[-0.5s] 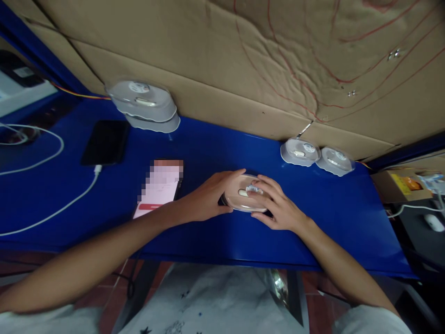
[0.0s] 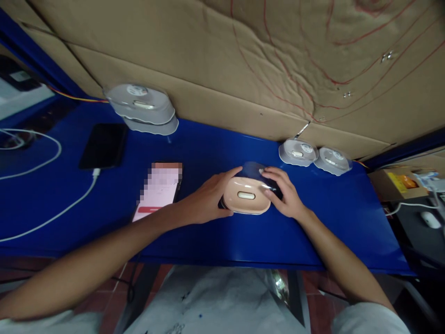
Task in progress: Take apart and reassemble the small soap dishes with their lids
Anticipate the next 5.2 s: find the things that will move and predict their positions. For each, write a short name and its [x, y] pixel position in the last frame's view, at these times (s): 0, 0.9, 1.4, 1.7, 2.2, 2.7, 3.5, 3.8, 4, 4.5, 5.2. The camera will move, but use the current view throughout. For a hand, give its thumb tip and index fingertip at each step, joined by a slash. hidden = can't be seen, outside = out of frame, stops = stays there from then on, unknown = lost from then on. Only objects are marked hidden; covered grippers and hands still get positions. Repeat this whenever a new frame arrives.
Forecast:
peach soap dish tray: [246, 197] [254, 177] [254, 177] [254, 177] [263, 175] [238, 186] [239, 195] [237, 196] [237, 197] [237, 198] [252, 195]
clear lid of peach soap dish: [257, 176] [273, 154] [273, 154] [273, 154] [273, 154] [273, 154] [255, 175] [242, 193] [241, 196] [243, 193] [256, 194]
cream base of peach soap dish: [246, 197] [243, 220] [240, 220] [235, 215] [230, 180] [239, 188] [240, 195] [239, 197] [239, 196] [240, 198] [253, 197]
left hand: [234, 213]/[242, 169] [234, 217]/[248, 197] [209, 146]/[215, 176] [229, 170]/[233, 175] [229, 174]/[233, 170] [228, 165]/[247, 175] [227, 169]/[245, 181] [225, 169]/[244, 183] [227, 169]/[243, 184] [228, 171]/[240, 184] [234, 176]/[247, 184]
right hand: [265, 191]/[262, 174] [258, 196]/[251, 178] [252, 239]/[253, 215] [240, 235]/[234, 217] [265, 199]/[256, 176] [252, 209]/[243, 193] [263, 196]/[259, 174] [250, 217]/[244, 196] [251, 218]/[244, 202] [249, 217]/[244, 200] [254, 222]/[252, 197]

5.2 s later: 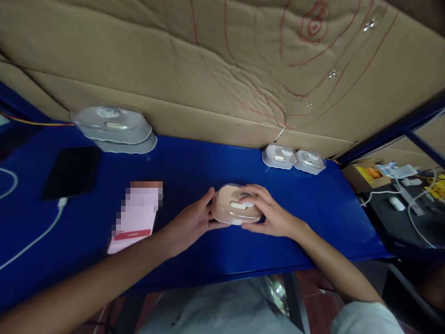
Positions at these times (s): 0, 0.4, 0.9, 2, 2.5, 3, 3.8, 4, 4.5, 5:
peach soap dish tray: [234, 205] [247, 217] [235, 203] [289, 160] stops
clear lid of peach soap dish: [238, 203] [249, 216] [238, 199] [290, 156] stops
cream base of peach soap dish: [238, 206] [244, 217] hidden hidden hidden hidden hidden hidden hidden hidden
gray soap dish tray: [309, 162] [311, 163] [221, 149] [231, 213] [225, 213] [232, 196] [232, 193] [240, 201] [218, 207] [208, 197]
clear lid of gray soap dish: [310, 159] [312, 159] [222, 145] [232, 206] [244, 173] [244, 173] [244, 173] [244, 173] [244, 173] [240, 173]
cream base of gray soap dish: hidden hidden hidden [229, 213] [226, 218] [225, 239] [214, 228] [208, 192] [219, 204] [208, 194]
left hand: [217, 188]/[232, 194] [233, 214]/[235, 203] [230, 205]/[231, 196] [218, 228]/[225, 189] [224, 229]/[214, 185] [208, 259]/[220, 215] [206, 192]/[217, 199] [201, 187]/[208, 179] [202, 179]/[218, 189] [202, 185]/[209, 182]
right hand: [241, 231]/[237, 206] [319, 157]/[313, 151] [243, 223]/[235, 196] [239, 222]/[232, 194] [235, 234]/[226, 208] [238, 221]/[232, 199] [229, 251]/[219, 245] [229, 232]/[227, 206] [237, 222]/[226, 213] [240, 196]/[241, 174]

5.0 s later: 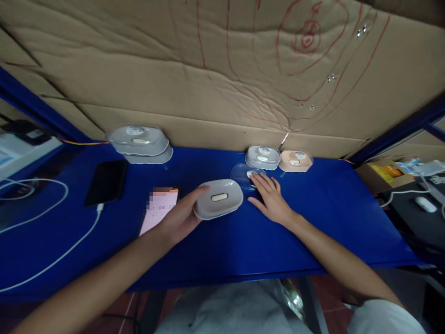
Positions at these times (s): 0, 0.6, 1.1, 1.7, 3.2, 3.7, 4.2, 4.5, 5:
gray soap dish tray: [218, 199] [224, 216] [226, 220] [225, 220] [312, 161] stops
clear lid of gray soap dish: [247, 176] [228, 213] [229, 218] [227, 217] [312, 158] stops
cream base of gray soap dish: [219, 198] [228, 214] [230, 217] [231, 217] hidden hidden hidden hidden hidden
gray soap dish tray: [262, 158] [262, 158] [262, 158] [262, 158] [262, 158] [237, 216] [244, 213] [242, 212] [249, 187]
clear lid of gray soap dish: [263, 154] [263, 154] [263, 154] [263, 154] [263, 154] [239, 211] [248, 162] stops
cream base of gray soap dish: hidden hidden hidden hidden hidden [239, 217] [244, 217] [243, 237] [236, 238]
left hand: [213, 189]/[219, 187] [218, 190]/[234, 200] [219, 190]/[234, 200] [220, 192]/[233, 200] [231, 211]/[235, 215] [235, 234]/[232, 192] [231, 228]/[235, 199] [233, 235]/[235, 198] [225, 237]/[229, 223]
right hand: [249, 199]/[249, 178] [237, 240]/[229, 219] [237, 241]/[230, 226] [238, 239]/[230, 224] [294, 164]/[292, 146] [245, 233]/[236, 209] [249, 229]/[243, 208] [249, 225]/[242, 213] [251, 210]/[244, 197]

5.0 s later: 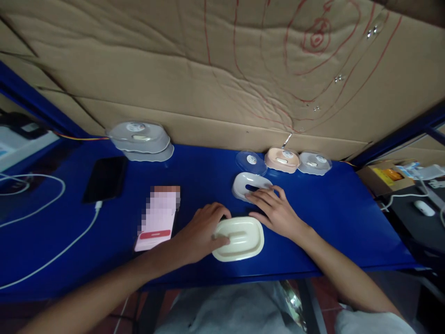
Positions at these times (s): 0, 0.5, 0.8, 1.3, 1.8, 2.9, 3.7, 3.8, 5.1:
peach soap dish tray: [282, 161] [282, 161] [282, 161] [282, 161] [282, 161] [282, 161] [260, 182] [259, 184] [279, 169]
clear lid of peach soap dish: [283, 157] [283, 157] [283, 157] [283, 157] [283, 157] [283, 157] [261, 179] [260, 181] [280, 165]
gray soap dish tray: [250, 187] [235, 200] [232, 203] [226, 201] [224, 202] [222, 203] [235, 224] [236, 227] hidden
clear lid of gray soap dish: [251, 162] [251, 162] [251, 162] [251, 162] [252, 164] [225, 199] [238, 221] [239, 224] hidden
cream base of gray soap dish: [238, 238] [232, 219] [229, 200] [228, 200] [226, 200] [227, 202] [238, 221] [238, 225] hidden
left hand: [226, 238]/[230, 223] [216, 192]/[226, 194] [221, 192]/[232, 187] [215, 188]/[222, 188] [211, 188]/[219, 185] [209, 185]/[227, 189] [229, 205]/[235, 205] [231, 208]/[237, 207] [235, 217]/[238, 215]
right hand: [253, 211]/[246, 197] [255, 215]/[243, 209] [250, 216]/[235, 214] [246, 211]/[234, 193] [261, 176]/[258, 161] [241, 223]/[237, 198] [263, 198]/[259, 176] [261, 200]/[257, 178] unknown

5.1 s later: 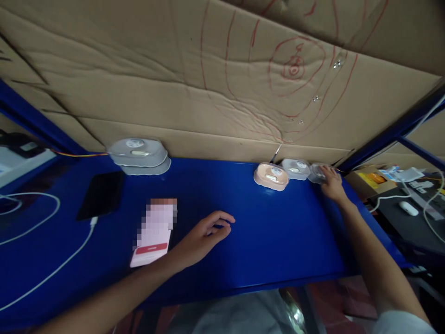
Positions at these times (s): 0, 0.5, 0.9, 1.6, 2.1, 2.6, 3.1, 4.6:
peach soap dish tray: [271, 177] [224, 224] [243, 239] [240, 218] [242, 200] [246, 199] [246, 199] [222, 214]
clear lid of peach soap dish: [272, 173] [225, 219] [238, 204] [237, 178] [237, 178] [237, 178] [237, 178] [224, 209]
cream base of peach soap dish: hidden hidden [243, 238] [240, 239] [237, 243] [233, 243] [224, 219] [225, 214]
left hand: [232, 226]/[235, 224] [234, 240]/[229, 204] [238, 269]/[242, 221] [226, 246]/[232, 209] [228, 270]/[233, 251] [199, 193]/[202, 198] [222, 213]/[229, 211] [213, 198]/[226, 200]

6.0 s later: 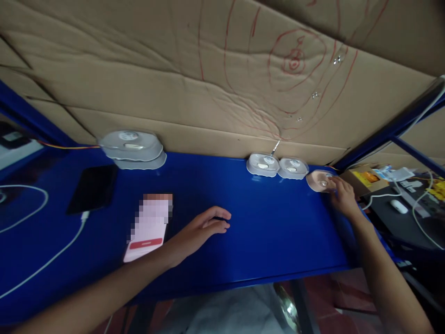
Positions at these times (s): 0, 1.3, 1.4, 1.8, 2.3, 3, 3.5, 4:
peach soap dish tray: [321, 182] [292, 168] stops
clear lid of peach soap dish: [321, 179] [293, 164] stops
gray soap dish tray: [263, 165] [241, 243] [241, 244] [235, 232] [230, 222] [233, 226] [243, 203] [240, 201]
clear lid of gray soap dish: [264, 161] [239, 188] [237, 181] [234, 179] stops
cream base of gray soap dish: hidden [239, 242] [240, 243] [235, 233] [230, 224] [232, 228] [234, 233] [227, 246]
left hand: [228, 222]/[230, 219] [234, 274]/[242, 225] [231, 278]/[243, 231] [233, 253]/[236, 216] [233, 243]/[227, 201] [231, 245]/[230, 205] [221, 252]/[231, 207] [228, 240]/[230, 223]
right hand: [331, 189]/[327, 178] [247, 201]/[244, 192] [247, 197]/[242, 189] [247, 258]/[235, 230] [242, 235]/[232, 226] [240, 246]/[231, 227] [244, 222]/[237, 209] [236, 281]/[232, 250]

